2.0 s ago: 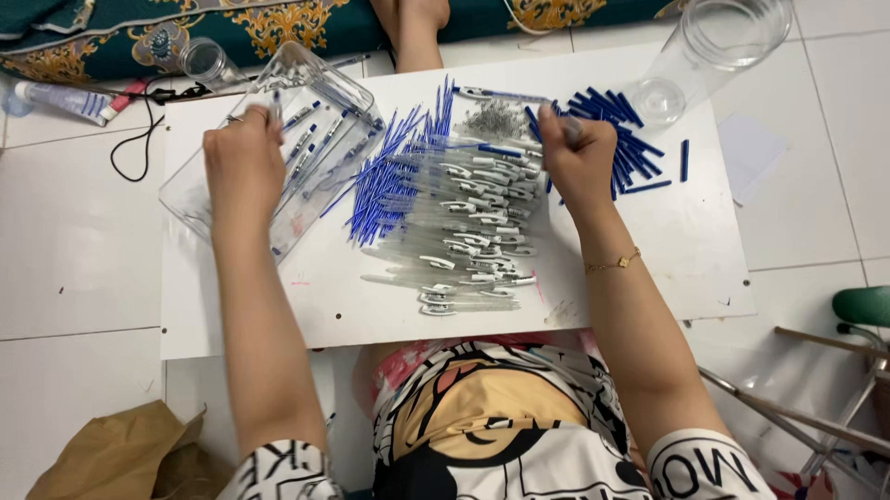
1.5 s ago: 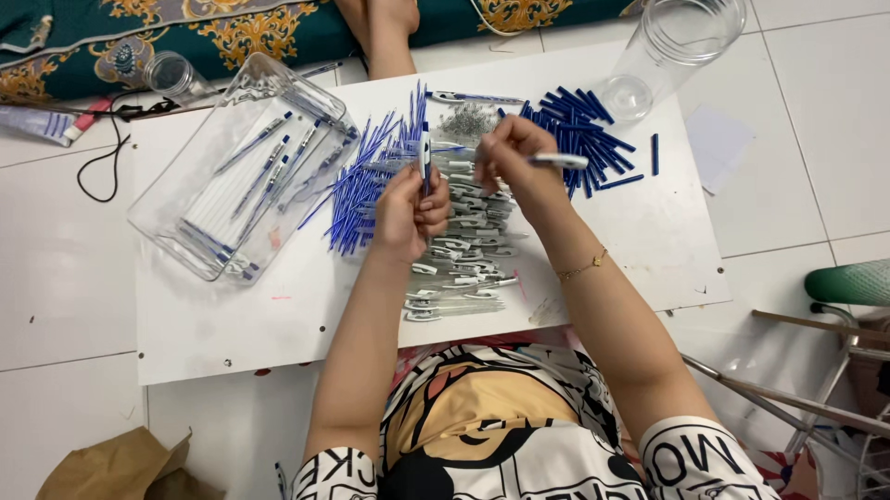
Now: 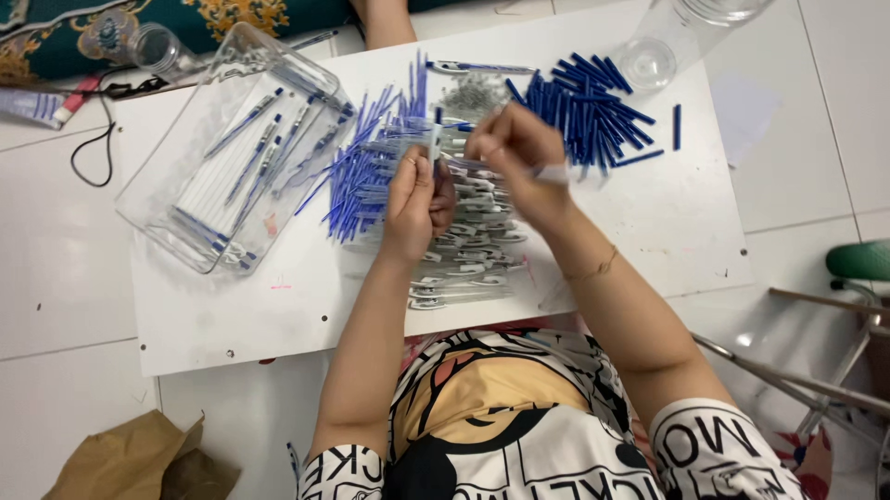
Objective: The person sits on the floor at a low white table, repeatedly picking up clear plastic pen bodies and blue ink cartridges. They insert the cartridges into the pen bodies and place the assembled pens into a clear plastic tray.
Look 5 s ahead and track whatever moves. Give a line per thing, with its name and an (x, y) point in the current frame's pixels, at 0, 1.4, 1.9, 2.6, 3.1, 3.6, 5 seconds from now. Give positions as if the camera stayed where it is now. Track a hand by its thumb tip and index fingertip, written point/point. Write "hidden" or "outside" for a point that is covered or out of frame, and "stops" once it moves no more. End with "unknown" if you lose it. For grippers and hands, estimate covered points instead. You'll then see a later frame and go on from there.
blue and white pen: (545, 171) (565, 108) (521, 148) (497, 167) (549, 111) (517, 100) (548, 87)
blue and white pen: (435, 150) (445, 149) (438, 146) (426, 133) (463, 154) (472, 158) (429, 92)
left hand: (422, 156)/(445, 174) (435, 161)/(464, 162) (429, 155)/(444, 162) (424, 156)/(444, 155) (463, 174)/(480, 177) (468, 179)/(485, 184) (421, 102)/(433, 89)
right hand: (471, 137)/(484, 156) (549, 73)/(497, 129) (476, 127)/(479, 142) (455, 143)/(459, 143) (518, 90)/(497, 131) (494, 115)/(487, 118) (537, 99)/(551, 123)

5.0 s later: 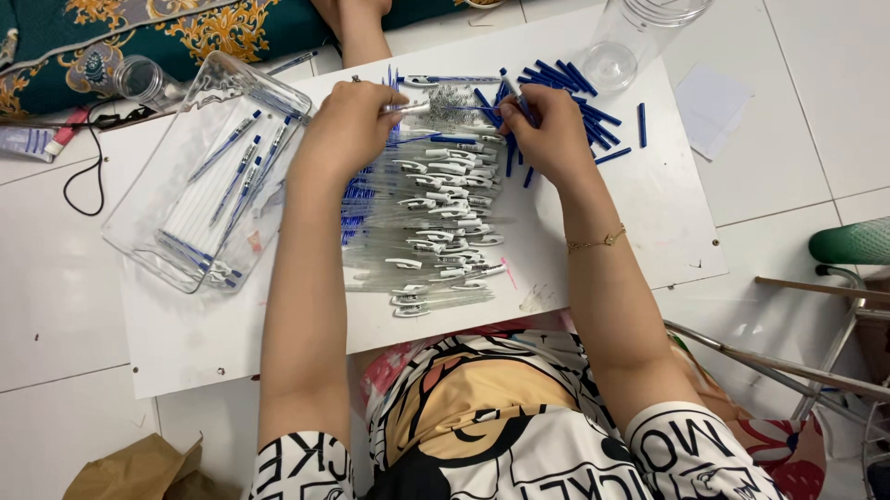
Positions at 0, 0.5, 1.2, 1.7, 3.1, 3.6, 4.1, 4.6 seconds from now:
blue and white pen: (515, 94) (522, 91) (500, 108) (416, 180) (386, 205) (494, 112) (493, 117) (482, 128)
blue and white pen: (400, 107) (419, 86) hidden hidden (314, 192) hidden hidden hidden
left hand: (394, 117)/(405, 103) (430, 96)/(429, 100) (465, 499)/(560, 468) unknown
right hand: (505, 106)/(520, 128) (513, 97)/(509, 112) (490, 109)/(499, 128) (424, 181)/(406, 168) (400, 191)/(365, 182) (494, 113)/(482, 89) (502, 118)/(478, 95) (494, 124)/(469, 104)

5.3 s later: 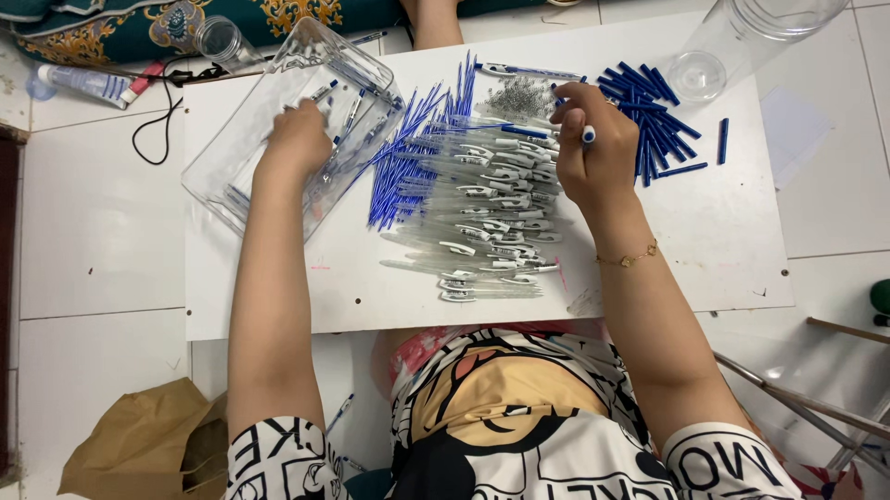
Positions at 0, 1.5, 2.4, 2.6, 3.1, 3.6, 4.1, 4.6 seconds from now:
blue and white pen: (580, 125) (534, 146) (583, 147) (553, 133) (605, 107) (563, 133) (536, 165) (590, 157)
blue and white pen: (309, 122) (464, 111) (486, 133) (507, 154) (509, 145) (481, 120) (479, 115) (497, 118)
left hand: (309, 136)/(307, 113) (454, 122)/(469, 127) (478, 137)/(490, 155) (501, 154)/(518, 156) (497, 155)/(508, 172) (472, 134)/(491, 144) (467, 131)/(495, 136) (495, 143)/(512, 150)
right hand: (575, 111)/(556, 99) (507, 130)/(499, 132) (551, 112)/(535, 125) (524, 112)/(528, 139) (586, 80)/(551, 127) (528, 112)/(527, 121) (506, 135)/(510, 138) (567, 112)/(548, 126)

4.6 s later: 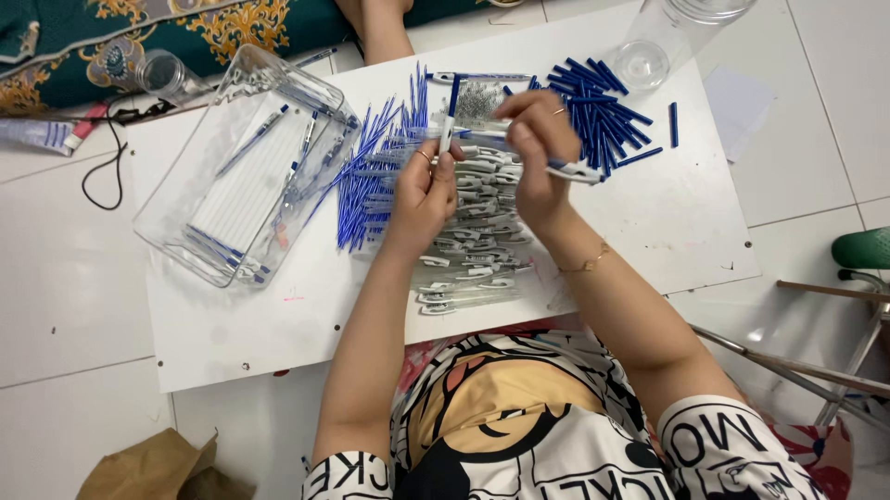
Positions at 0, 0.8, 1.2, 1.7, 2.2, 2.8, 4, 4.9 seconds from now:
blue and white pen: (542, 161) (573, 88) (496, 121) (513, 116) (569, 200) (583, 182) (507, 90) (512, 94)
blue and white pen: (446, 132) (421, 145) (433, 136) (390, 136) (374, 138) (352, 142) hidden hidden
thin blue ink cartridge: hidden hidden hidden (537, 205) (541, 190) (561, 181) hidden hidden
left hand: (449, 156)/(467, 161) (437, 150)/(439, 140) (445, 135)/(459, 126) (402, 141)/(425, 129) (388, 142)/(407, 127) (362, 150)/(355, 142) (397, 139)/(397, 137) (376, 130)/(374, 136)
right hand: (513, 120)/(497, 134) (578, 92)/(602, 119) (471, 135)/(464, 126) (498, 129)/(495, 134) (559, 228)/(568, 211) (590, 207)/(591, 199) (496, 107)/(494, 109) (496, 92)/(518, 120)

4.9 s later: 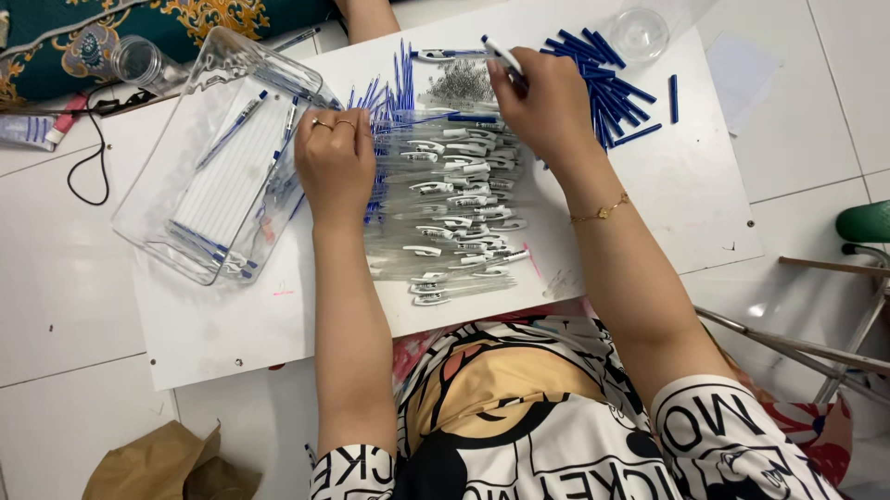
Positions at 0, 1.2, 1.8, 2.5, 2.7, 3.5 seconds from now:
blue and white pen: (508, 65) (520, 56) (485, 91) (472, 122) (471, 123) (467, 140)
blue and white pen: (232, 129) (200, 98) (375, 98) (393, 107) (394, 106) (405, 116)
left hand: (362, 110)/(361, 117) (225, 126)/(190, 92) (363, 94)/(385, 113) (380, 103)/(401, 122) (381, 105)/(402, 125) (406, 127)/(413, 125)
right hand: (490, 63)/(514, 94) (504, 53)/(522, 97) (456, 92)/(450, 84) (433, 119)/(428, 112) (432, 120)/(429, 113) (430, 133)/(440, 131)

